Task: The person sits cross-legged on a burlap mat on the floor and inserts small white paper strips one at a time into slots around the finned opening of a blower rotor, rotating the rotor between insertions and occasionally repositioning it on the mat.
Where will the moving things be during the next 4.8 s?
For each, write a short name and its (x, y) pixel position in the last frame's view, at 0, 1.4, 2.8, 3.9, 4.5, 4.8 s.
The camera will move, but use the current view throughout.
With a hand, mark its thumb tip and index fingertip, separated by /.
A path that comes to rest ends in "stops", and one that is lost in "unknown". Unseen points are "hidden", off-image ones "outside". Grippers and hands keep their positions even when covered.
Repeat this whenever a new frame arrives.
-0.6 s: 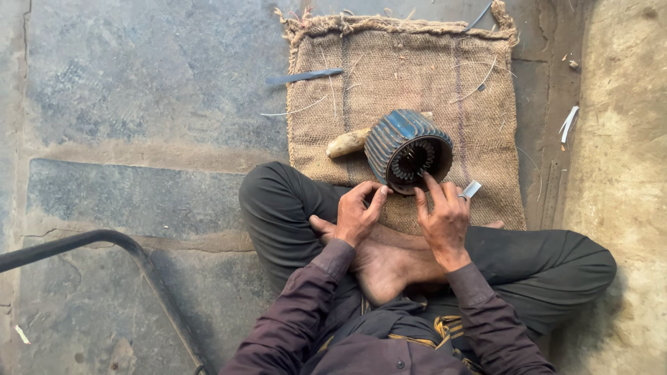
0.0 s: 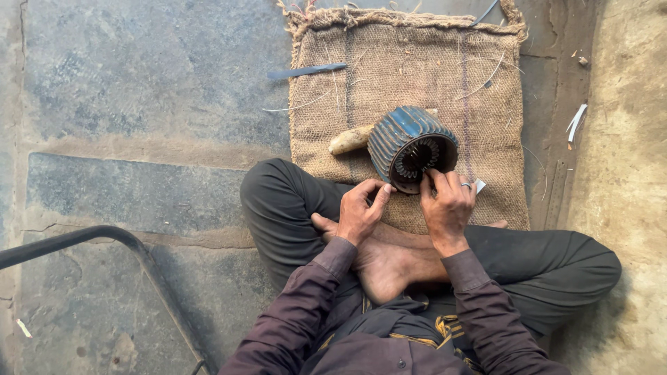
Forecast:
blue finned rotor housing: (413, 149) (409, 149) (396, 155) stops
left hand: (389, 187)/(389, 188) (385, 185)/(385, 185) (368, 112)/(393, 122) (375, 115)/(389, 126) (372, 117)/(385, 126) (339, 150)/(335, 136)
right hand: (424, 177)/(431, 172) (429, 205)/(435, 200) (404, 120)/(392, 126) (405, 127)/(391, 133) stops

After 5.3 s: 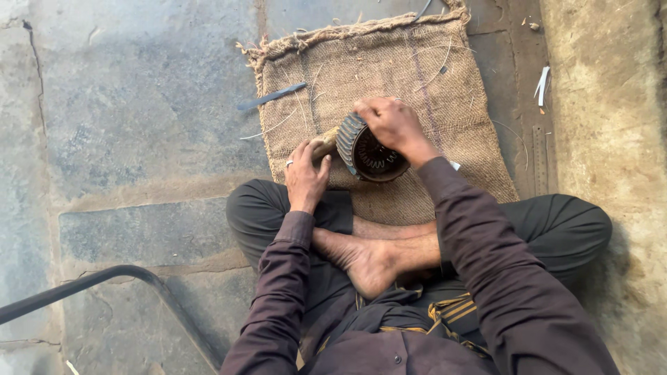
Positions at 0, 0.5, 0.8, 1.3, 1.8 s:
small white paper strip: (454, 165) (452, 177) (448, 179) (431, 185) (386, 214)
left hand: (328, 156)/(317, 141) (325, 152)/(317, 153) (322, 151)/(315, 153) (326, 158)/(321, 150) (377, 214)/(382, 202)
right hand: (362, 98)/(358, 101) (443, 181)/(467, 157) (444, 172)/(457, 153) (429, 175)/(429, 159) (390, 214)/(389, 191)

